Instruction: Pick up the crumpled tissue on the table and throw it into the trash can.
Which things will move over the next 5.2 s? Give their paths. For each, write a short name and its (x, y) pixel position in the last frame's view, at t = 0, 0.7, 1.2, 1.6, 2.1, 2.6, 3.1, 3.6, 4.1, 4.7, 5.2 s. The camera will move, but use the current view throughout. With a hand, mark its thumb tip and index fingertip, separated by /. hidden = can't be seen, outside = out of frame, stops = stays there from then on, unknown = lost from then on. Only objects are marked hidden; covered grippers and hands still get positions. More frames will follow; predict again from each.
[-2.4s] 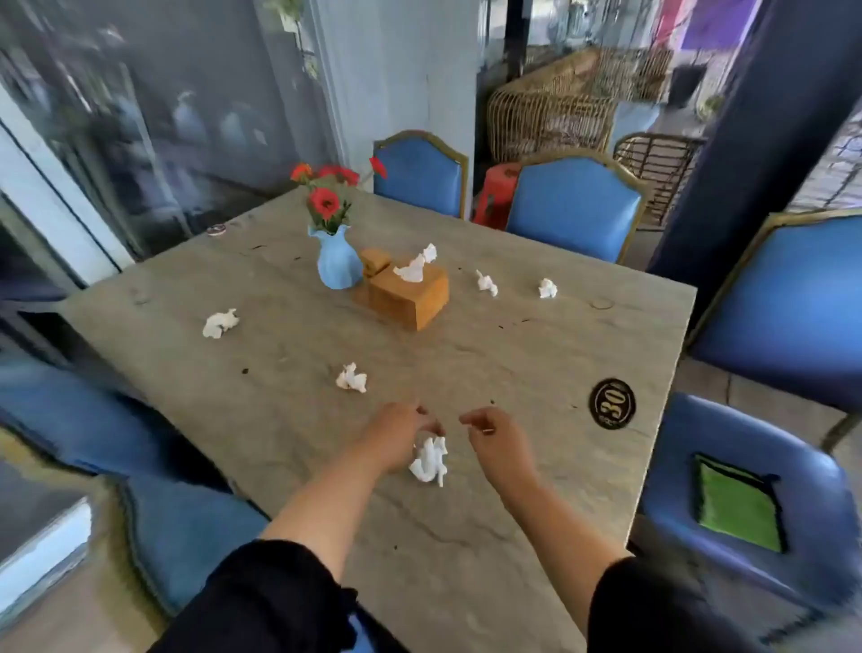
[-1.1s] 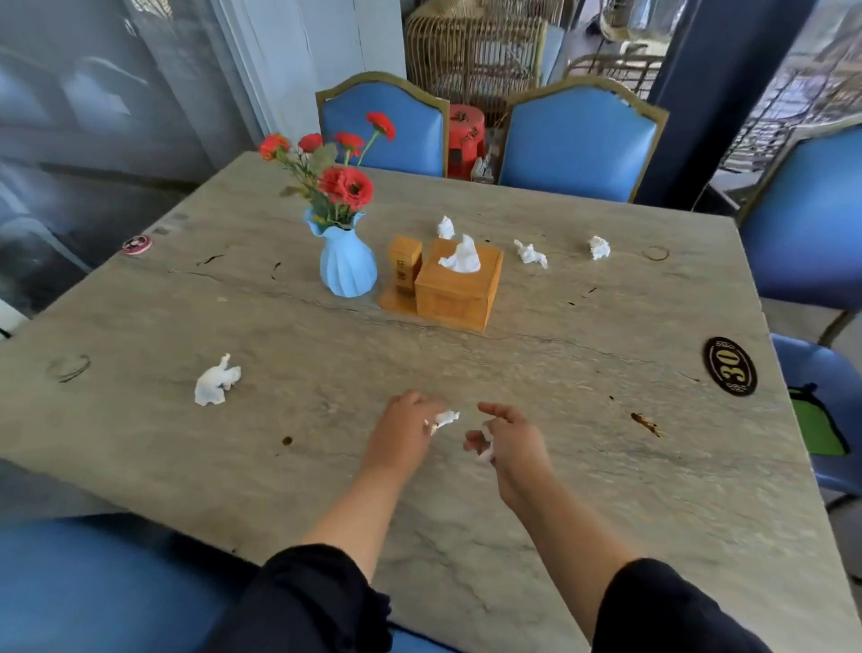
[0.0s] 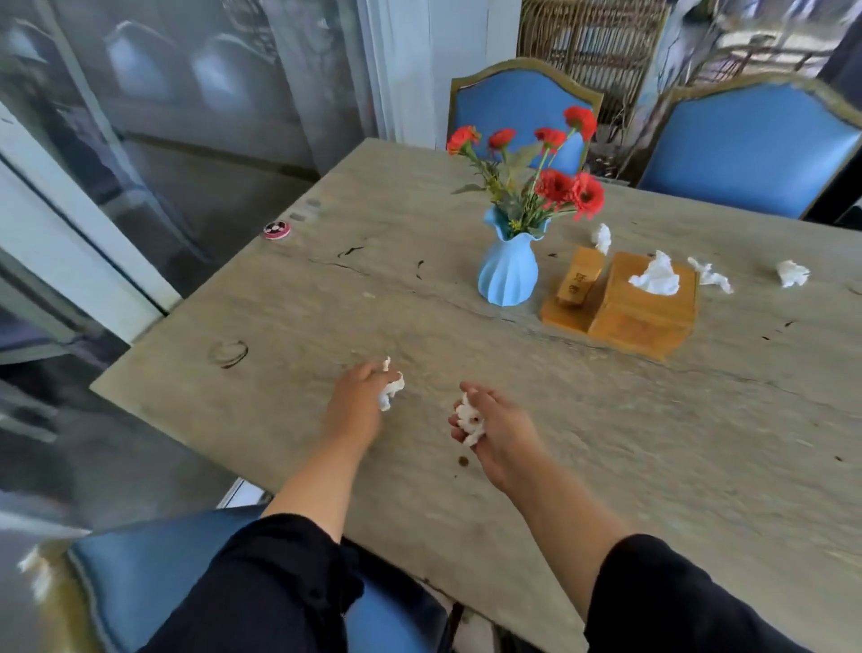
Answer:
crumpled white tissue: (469, 420) (745, 482) outside outside outside outside outside outside hidden hidden hidden
crumpled white tissue: (792, 273) (792, 273) (792, 273) (792, 273) (792, 273) (792, 273) (792, 273) (792, 273) (792, 273) (777, 278) (737, 290)
left hand: (372, 403)/(396, 374) (723, 446)/(723, 434) outside outside outside outside outside outside (821, 291)/(837, 262) (819, 273)/(822, 254) (720, 278)/(719, 269)
right hand: (467, 395)/(460, 389) (741, 439)/(715, 435) outside outside outside outside outside outside outside (833, 254)/(806, 251) (777, 250)/(764, 260)

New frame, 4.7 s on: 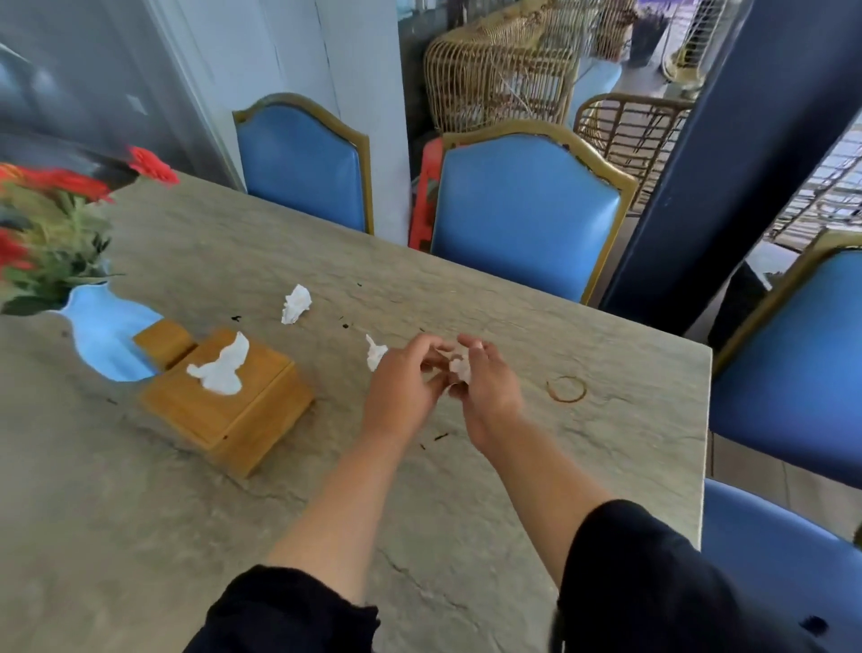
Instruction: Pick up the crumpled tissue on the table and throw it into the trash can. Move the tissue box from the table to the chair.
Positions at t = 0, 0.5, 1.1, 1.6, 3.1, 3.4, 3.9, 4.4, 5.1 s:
crumpled white tissue: (459, 366) (418, 378) (363, 330) (368, 335) outside outside outside hidden hidden
crumpled white tissue: (374, 353) (386, 368) hidden hidden hidden hidden hidden hidden hidden
left hand: (449, 371)/(453, 348) (375, 364)/(383, 351) (315, 289)/(317, 286) (290, 296)/(279, 296) outside outside outside (216, 570)/(223, 551) (159, 405)/(158, 390)
right hand: (475, 347)/(455, 339) (425, 336)/(400, 349) (366, 311)/(350, 310) (368, 310)/(351, 314) outside outside outside (322, 555)/(344, 502) (191, 461)/(246, 370)

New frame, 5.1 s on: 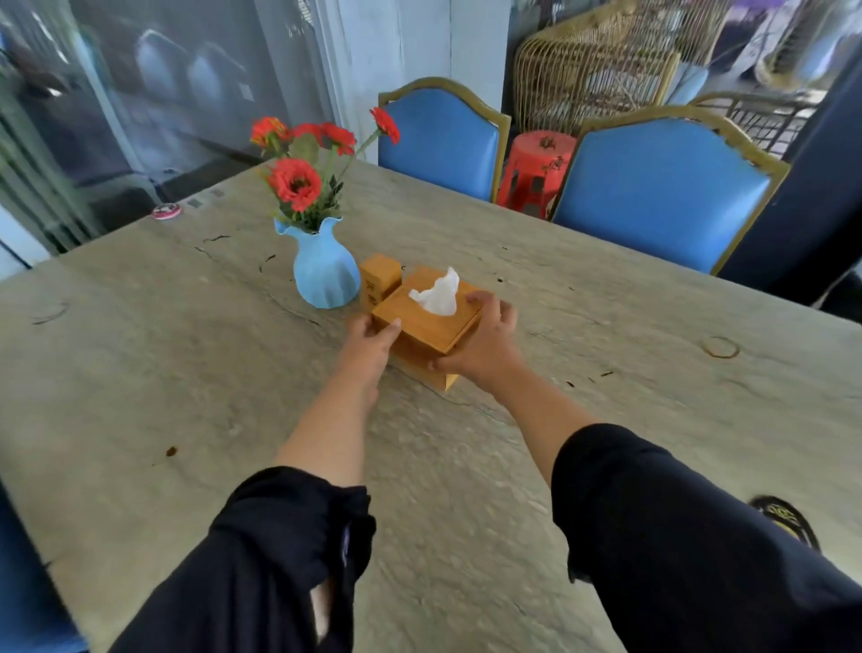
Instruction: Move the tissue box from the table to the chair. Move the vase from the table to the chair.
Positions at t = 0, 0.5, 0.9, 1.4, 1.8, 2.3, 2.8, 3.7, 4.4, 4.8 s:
wooden tissue box: (426, 323) (522, 339) (789, 404) outside outside outside outside stops
left hand: (402, 316)/(383, 309) (517, 338)/(491, 315) outside/(818, 386) outside outside outside outside (374, 416)/(379, 397) (329, 333)/(305, 315) (324, 330)/(295, 306)
right hand: (428, 362)/(467, 296) (551, 401)/(600, 320) outside outside outside outside outside (465, 431)/(465, 401) (347, 298)/(367, 281) (332, 288)/(352, 247)

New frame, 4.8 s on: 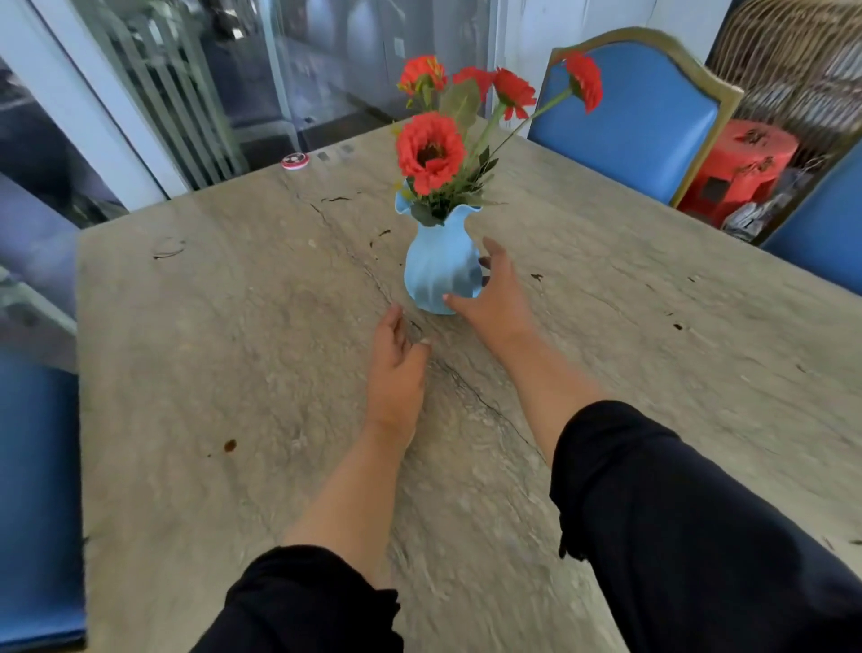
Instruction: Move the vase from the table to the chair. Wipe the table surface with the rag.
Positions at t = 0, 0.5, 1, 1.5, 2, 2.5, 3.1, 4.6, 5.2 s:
blue vase with red flowers: (443, 267) (448, 289) (464, 319) (788, 582) hidden hidden outside outside outside
left hand: (425, 346)/(397, 306) (429, 359)/(433, 305) (436, 389)/(444, 330) (659, 652)/(682, 553) unknown
right hand: (446, 292)/(482, 244) (453, 321)/(487, 272) (460, 350)/(495, 297) (739, 618)/(842, 520) unknown

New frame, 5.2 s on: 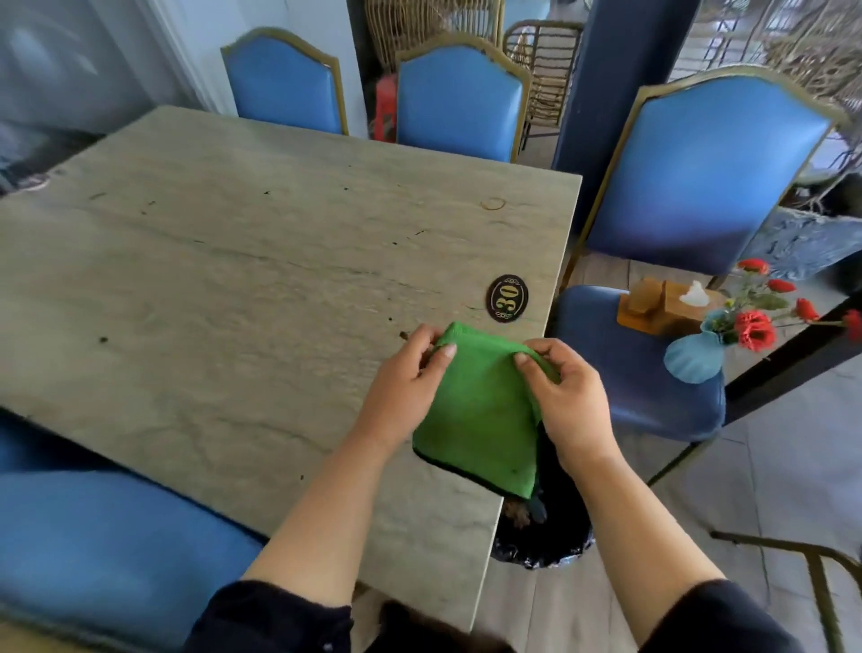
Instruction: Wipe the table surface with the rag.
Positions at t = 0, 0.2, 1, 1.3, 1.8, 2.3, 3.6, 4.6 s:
green rag with black trim: (482, 411) (441, 440) (389, 337) (454, 333) (403, 366) (343, 464) (448, 339) (454, 262)
left hand: (454, 347)/(451, 354) (416, 393)/(410, 386) (313, 359)/(323, 336) (298, 355)/(312, 328) (285, 344)/(297, 322) (300, 357)/(294, 328) (368, 338)/(365, 310) (377, 295)/(368, 279)
right hand: (516, 356)/(516, 356) (472, 392)/(475, 385) (340, 341)/(359, 307) (409, 329)/(436, 302) (357, 375)/(376, 338) (297, 495)/(308, 444) (400, 336)/(421, 304) (414, 266)/(424, 239)

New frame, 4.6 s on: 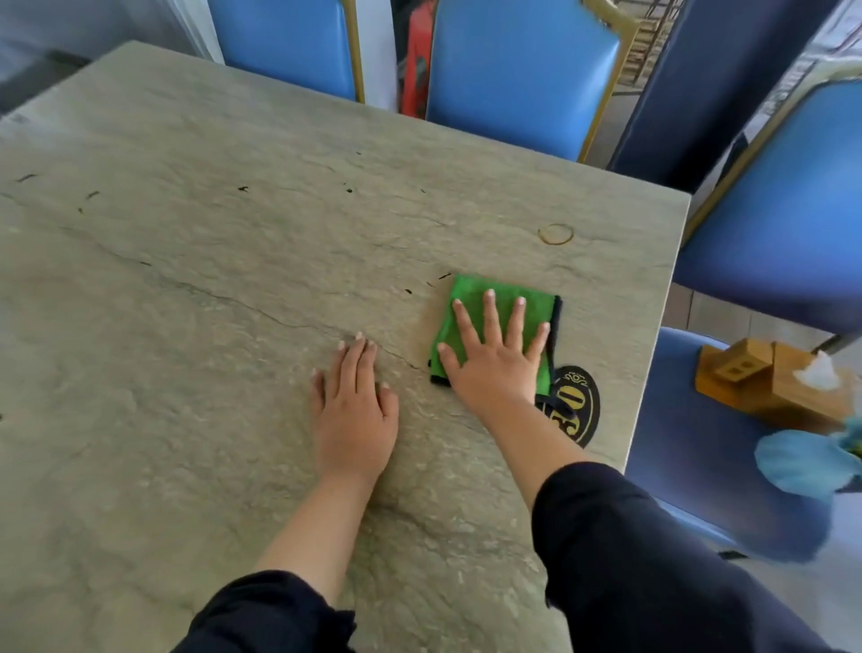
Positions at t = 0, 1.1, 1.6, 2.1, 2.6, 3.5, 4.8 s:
green rag with black trim: (498, 337) (552, 237) (524, 209) (417, 255) (386, 290) (336, 363) (285, 612)
left hand: (381, 389)/(372, 353) (593, 243)/(610, 224) (566, 209)/(571, 188) (456, 252)/(458, 225) (424, 293)/(429, 260) (383, 369)/(385, 329) (167, 490)/(199, 439)
right hand: (440, 344)/(459, 298) (631, 310)/(649, 264) (629, 304)/(648, 262) (541, 328)/(559, 285) (523, 349)/(537, 303) (474, 441)/(479, 386) (231, 585)/(293, 533)

